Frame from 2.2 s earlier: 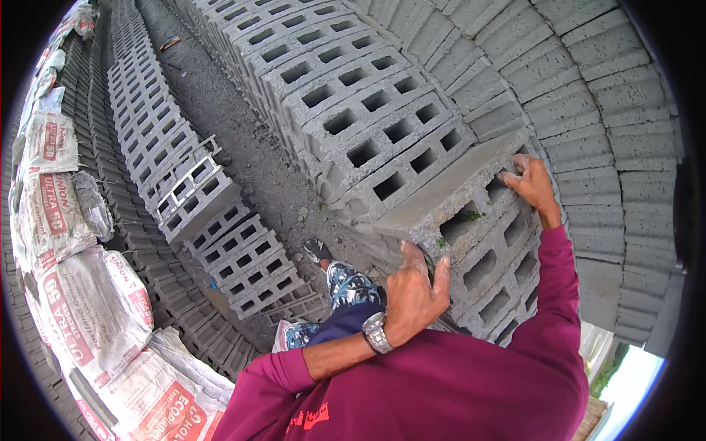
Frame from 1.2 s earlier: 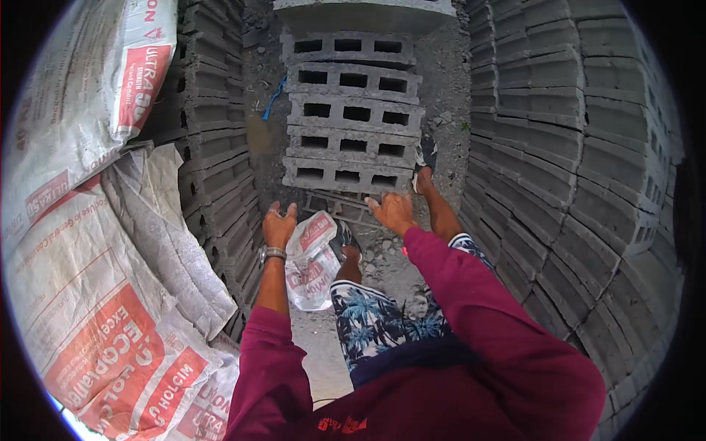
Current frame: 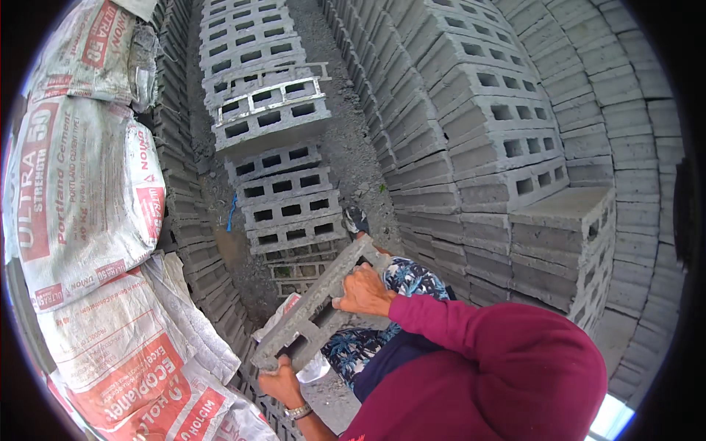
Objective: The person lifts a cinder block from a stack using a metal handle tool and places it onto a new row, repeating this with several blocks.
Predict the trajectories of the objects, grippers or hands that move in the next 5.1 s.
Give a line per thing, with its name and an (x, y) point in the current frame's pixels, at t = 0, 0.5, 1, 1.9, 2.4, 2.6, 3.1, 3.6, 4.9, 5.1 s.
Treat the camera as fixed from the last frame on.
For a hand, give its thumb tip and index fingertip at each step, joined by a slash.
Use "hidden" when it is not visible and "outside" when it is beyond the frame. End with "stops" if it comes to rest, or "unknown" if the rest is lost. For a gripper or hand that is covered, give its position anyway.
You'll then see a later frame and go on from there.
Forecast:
gray three-hole cinder block: (320, 306) (522, 151) (558, 189) (572, 185) stops
gray three-hole cinder block: (296, 234) (296, 234) (296, 234) (296, 234) (296, 234) (296, 234) (299, 244) (312, 252) (536, 176) (543, 178)
left hand: (284, 357)/(278, 370) (460, 217)/(420, 275) (573, 197)/(549, 210) (323, 251)/(315, 248) (243, 270)/(237, 274) (260, 255)/(243, 257) (263, 250)/(254, 258) (258, 291)/(252, 306) (571, 168)/(540, 163) (566, 172)/(529, 154)
right hand: (336, 305)/(354, 292) (566, 153)/(577, 148) (591, 179)/(599, 186) (588, 169)/(591, 165) (354, 220)/(363, 224) (310, 241)/(325, 240) (309, 241)/(322, 244) (329, 245)/(349, 240) (576, 148)/(582, 144) (583, 147)/(590, 142)

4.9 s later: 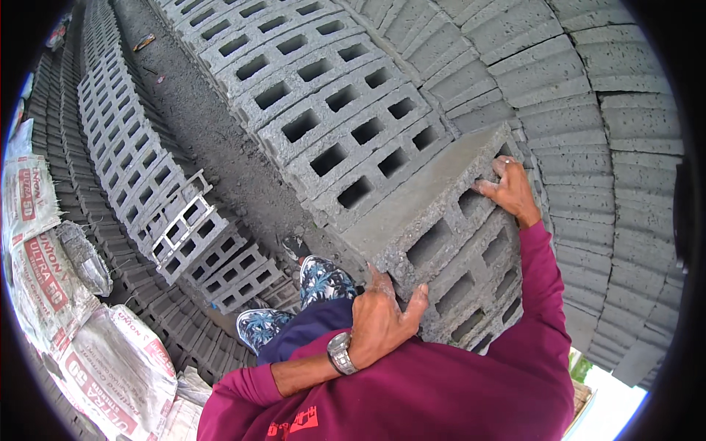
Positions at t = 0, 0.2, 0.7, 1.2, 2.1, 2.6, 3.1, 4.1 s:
gray three-hole cinder block: (430, 226) (444, 218) (478, 175) stops
gray three-hole cinder block: (245, 290) (245, 290) (245, 290) (257, 284) (242, 330) (288, 232) (402, 178) hidden
left hand: (423, 291)/(385, 286) (414, 296)/(380, 265) (239, 323)/(239, 324) (234, 298)/(230, 304) (234, 374)/(233, 373) (243, 312)/(239, 346) (383, 214)/(350, 235) (228, 312)/(226, 315)
right hand: (476, 189)/(492, 165) (489, 180)/(504, 160) (267, 298)/(273, 288) (256, 283)/(271, 276) (250, 326)/(261, 311) (326, 217)/(358, 185) (454, 135)/(478, 131) (249, 283)/(258, 277)

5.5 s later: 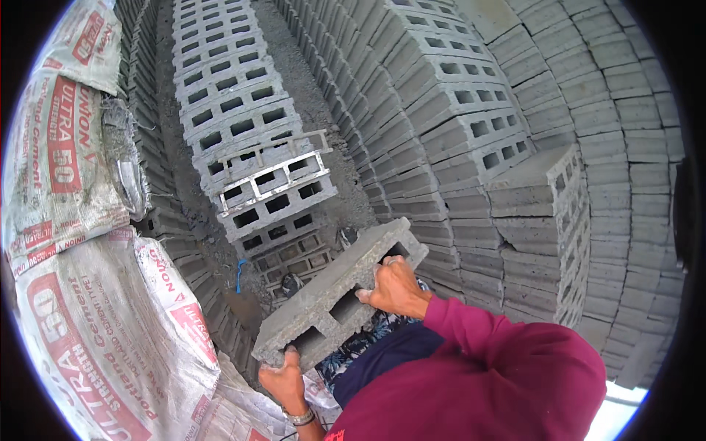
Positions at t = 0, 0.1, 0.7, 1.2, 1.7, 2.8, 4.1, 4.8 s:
gray three-hole cinder block: (340, 295) (363, 280) (538, 133) (536, 158) (555, 145) stops
left hand: (291, 349)/(285, 350) (302, 342)/(294, 342) (516, 164)/(493, 196) (542, 171)/(522, 182) (454, 151)/(433, 152) (290, 260)/(283, 261) (273, 364)/(275, 371) (248, 294)/(250, 296)
right hand: (363, 293)/(383, 278) (384, 277)/(406, 261) (553, 135)/(564, 137) (553, 153)/(559, 148) (574, 151)/(577, 149) (552, 237)/(555, 235) (560, 239)/(559, 232) (457, 220)/(455, 213)

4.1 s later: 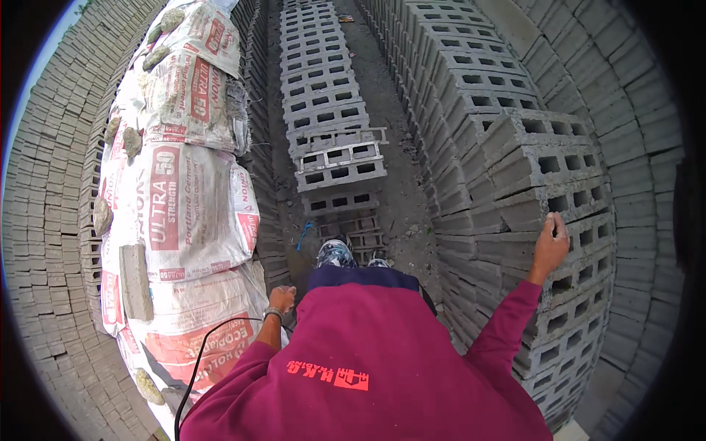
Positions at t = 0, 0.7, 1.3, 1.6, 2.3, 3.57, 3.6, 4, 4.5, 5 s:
white ladder-shaped metal frame: (340, 157) (340, 157) (341, 159) (339, 162) (417, 84) hidden hidden hidden hidden hidden
left hand: (294, 286)/(294, 294) (297, 224)/(298, 229) (321, 323)/(324, 326) (316, 334)/(320, 340) (300, 212)/(302, 217) (270, 307)/(274, 314) (279, 318)/(284, 324) (322, 294)/(325, 299) (362, 182)/(360, 185) (389, 171)/(375, 173)
right hand: (552, 217)/(556, 214) (443, 179)/(447, 178) (369, 169)/(368, 164) (366, 169)/(363, 163) (451, 132)/(458, 144) (411, 149)/(413, 152) (409, 149)/(411, 152) (395, 157)/(399, 158) (369, 154)/(370, 147) (365, 145)/(370, 139)

